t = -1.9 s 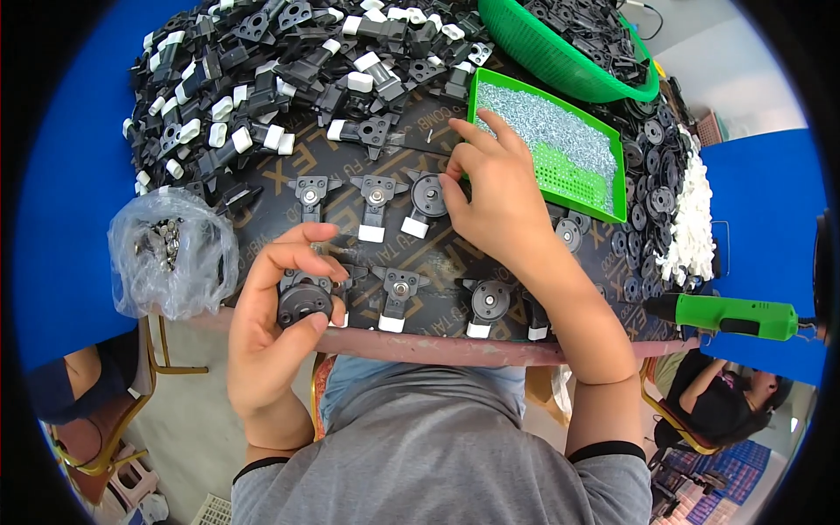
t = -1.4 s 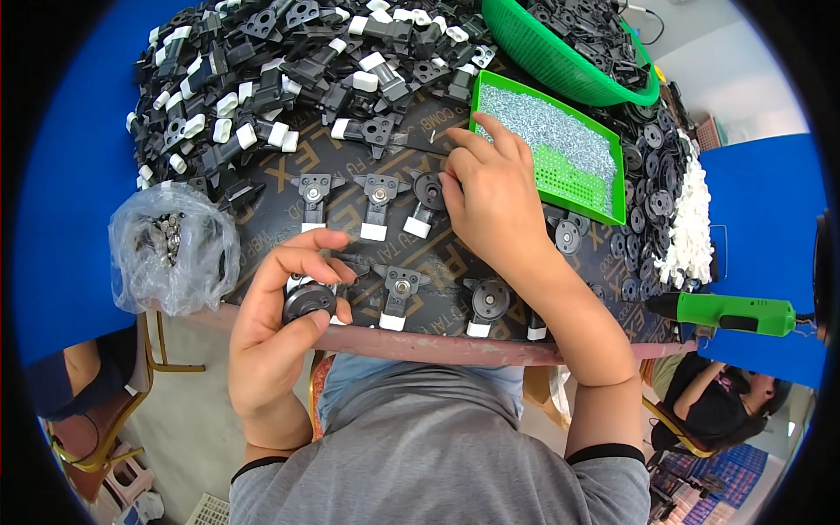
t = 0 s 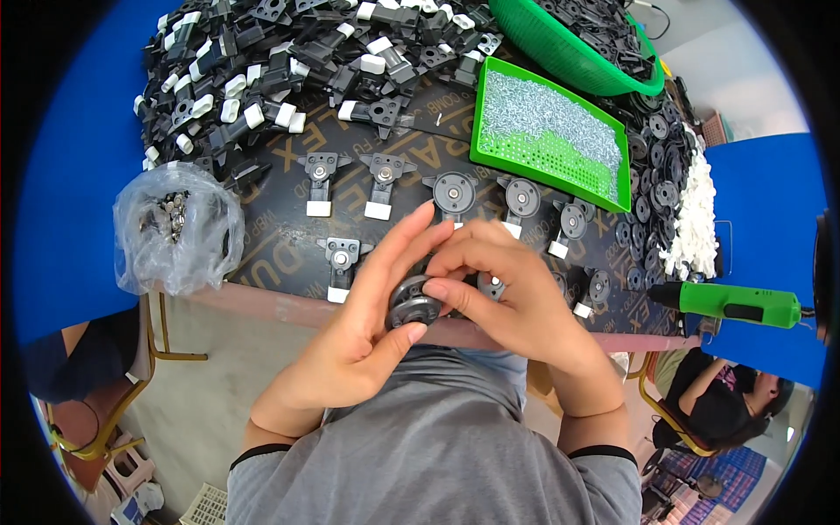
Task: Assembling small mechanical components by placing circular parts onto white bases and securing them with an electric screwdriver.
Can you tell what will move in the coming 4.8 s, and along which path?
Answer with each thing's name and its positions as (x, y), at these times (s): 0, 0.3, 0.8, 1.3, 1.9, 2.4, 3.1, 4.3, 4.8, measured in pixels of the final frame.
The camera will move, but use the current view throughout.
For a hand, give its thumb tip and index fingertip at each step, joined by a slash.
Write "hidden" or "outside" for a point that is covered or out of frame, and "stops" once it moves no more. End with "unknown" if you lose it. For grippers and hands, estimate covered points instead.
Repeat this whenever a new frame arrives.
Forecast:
black round disc: (412, 289) (414, 295) (433, 298) (464, 349) (451, 335) (407, 330) (407, 266) stops
black round disc: (415, 311) (402, 314) (397, 351) hidden hidden hidden (289, 315) (378, 222) (386, 175)
left hand: (417, 325)/(424, 209) (398, 324)/(406, 251) (387, 326)/(404, 321) (411, 323)/(419, 315) (402, 347)/(402, 326) (388, 326)/(399, 328) (318, 322)/(296, 286) (380, 235)/(354, 156) (290, 177)/(280, 152)
right hand: (440, 290)/(440, 277) (433, 311)/(439, 301) (442, 317)/(452, 327) (449, 366)/(475, 363) (427, 362)/(479, 339) (410, 363)/(435, 308) (424, 290)/(401, 237) (400, 257)/(378, 194) (390, 204)/(398, 153)

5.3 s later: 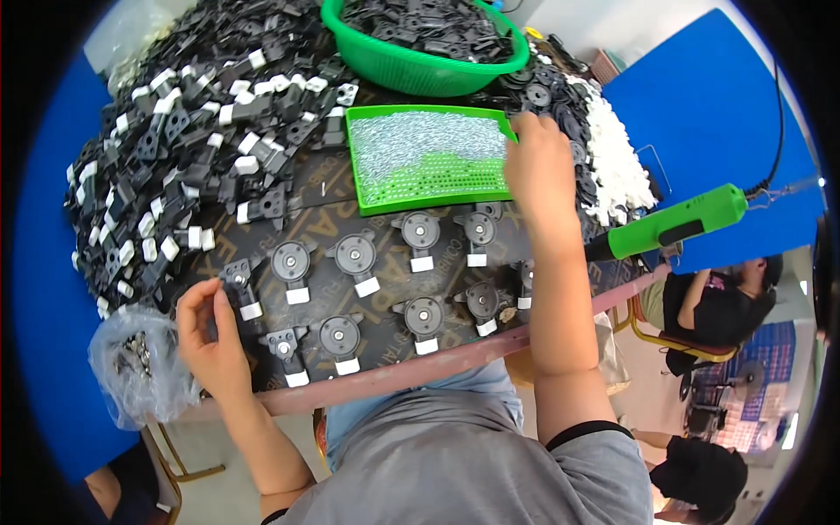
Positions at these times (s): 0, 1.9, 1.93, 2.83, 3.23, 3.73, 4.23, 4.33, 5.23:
black round disc: hidden hidden hidden hidden hidden hidden hidden (547, 115) (293, 383)
left hand: (216, 297)/(212, 285) (261, 310)/(191, 257) (261, 310)/(192, 258) (264, 309)/(244, 273) (224, 303)/(215, 276) (195, 320)/(197, 302) (194, 322)/(196, 304) (191, 327)/(192, 309) (303, 390)/(287, 402)
right hand: (501, 143)/(508, 126) (242, 256)/(242, 248) (242, 256)/(241, 249) (508, 61)/(512, 47) (535, 143)/(551, 134) (539, 133)/(553, 130) (568, 130)/(567, 127) (547, 115)/(550, 107) (324, 391)/(275, 364)

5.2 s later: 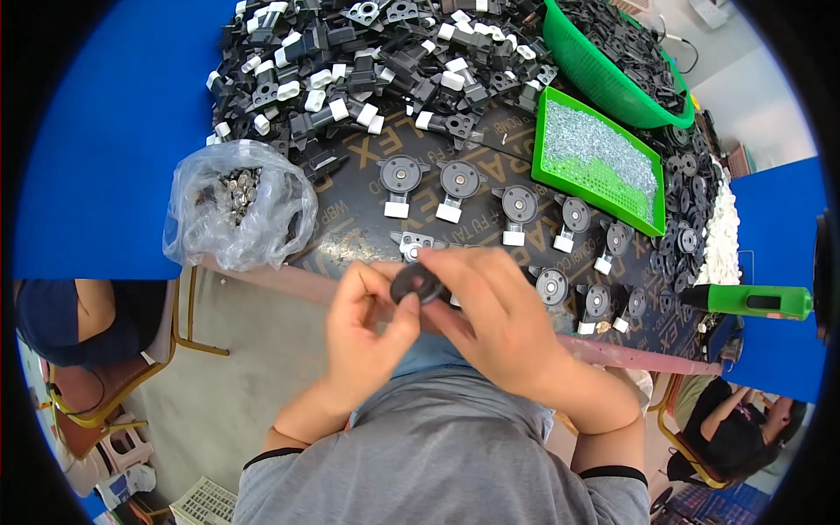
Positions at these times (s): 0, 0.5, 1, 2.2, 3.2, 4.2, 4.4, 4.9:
green electric screwdriver: (751, 301) (751, 301) (751, 301) (770, 276) (763, 285) (765, 295) (762, 286) (762, 281)
black round disc: (416, 285) (435, 252) (413, 253) hidden hidden (524, 229) stops
left hand: (418, 298)/(394, 302) (407, 296)/(384, 244) (409, 294)/(378, 208) (502, 182)/(529, 163) (637, 185)/(634, 183) (631, 173)/(622, 189) (653, 190)/(644, 202) (629, 211)/(640, 206)
right hand: (437, 309)/(423, 254) (439, 288)/(430, 230) (424, 278)/(403, 234) (758, 266)/(776, 231) (748, 283)/(749, 257) (749, 291)/(754, 269) (744, 277)/(749, 260) (743, 269)/(747, 253)

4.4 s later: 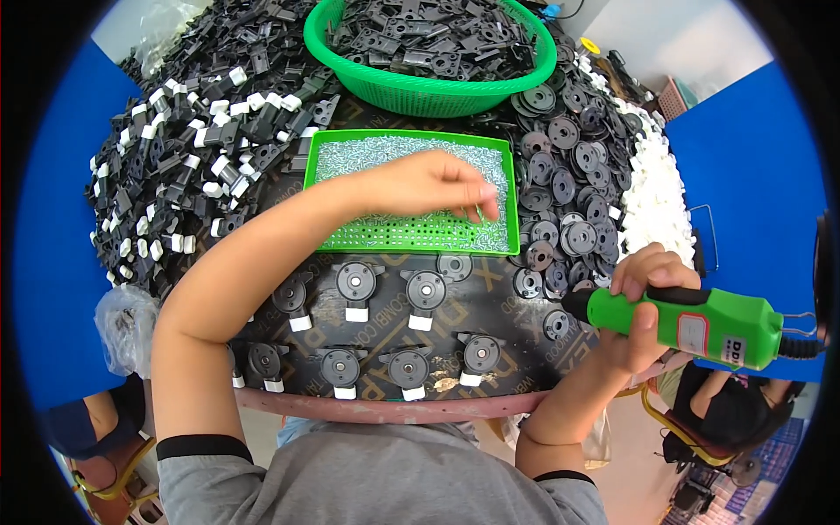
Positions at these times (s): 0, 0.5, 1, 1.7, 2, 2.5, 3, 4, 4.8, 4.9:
green electric screwdriver: (682, 322) (684, 313) (682, 316) (656, 229) (619, 231) (613, 237) (610, 242) (557, 283) (603, 223) (599, 229)
left hand: (489, 198)/(492, 212) (457, 239)/(491, 218) (458, 260)/(490, 227) (453, 271)/(480, 249) (388, 208)/(386, 191) (413, 309)/(423, 263) (422, 315)/(424, 280) (423, 312)/(442, 271) (429, 315)/(430, 275) (426, 316)/(429, 274)
right hand: (637, 316)/(660, 272) (637, 302)/(654, 263) (633, 301)/(654, 263) (582, 187)/(607, 168) (541, 192)/(566, 176) (539, 195)/(563, 178) (548, 197)/(573, 183) (462, 244)/(499, 224) (538, 181)/(560, 165) (540, 186)/(560, 169)

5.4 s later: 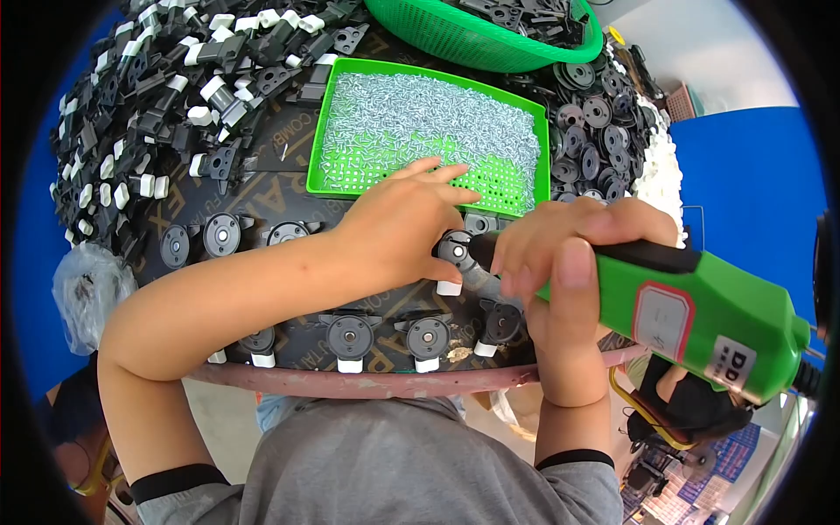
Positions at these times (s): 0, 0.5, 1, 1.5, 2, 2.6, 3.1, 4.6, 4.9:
green electric screwdriver: (656, 302) (657, 282) (663, 209) (660, 213) (686, 366) (668, 321) (659, 300) (729, 309) (660, 336)
disc and white-tipped base assembly: hidden hidden hidden hidden hidden hidden hidden (386, 233) (405, 245)
right hand: (560, 247)/(600, 219) (543, 225)/(584, 196) (604, 153)/(623, 144) (600, 156)/(622, 146) (643, 332)/(666, 289) (578, 274)/(627, 246) (539, 255)/(582, 237) (733, 274)/(745, 233) (526, 273)/(576, 220)

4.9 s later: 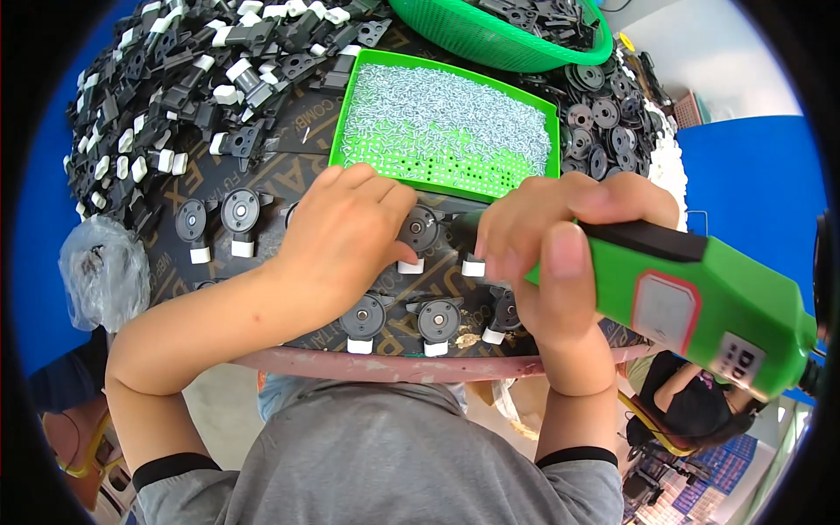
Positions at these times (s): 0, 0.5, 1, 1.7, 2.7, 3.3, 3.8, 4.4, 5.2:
green electric screwdriver: (663, 295) (624, 241) (686, 264) (675, 387) (670, 403) (637, 335) (627, 293) (653, 186) (651, 319)
disc and white-tipped base assembly: (417, 228) (415, 228) (425, 229) hidden (427, 236) (425, 239) (431, 239) (444, 241) (448, 244)
left hand: (399, 250)/(400, 213) (408, 254)/(404, 219) (417, 258)/(412, 216) (445, 240)/(453, 240) (440, 244)/(479, 258) (416, 262)/(426, 217) (418, 265)/(427, 218) (438, 268)/(440, 215) (442, 267)/(442, 223)
right hand: (539, 236)/(582, 191) (477, 186)/(520, 150) (629, 212)/(637, 154) (698, 432)/(733, 371) (696, 453)/(746, 408) (505, 278)/(559, 242) (511, 258)/(549, 229) (596, 131)/(611, 120) (573, 273)/(615, 229)

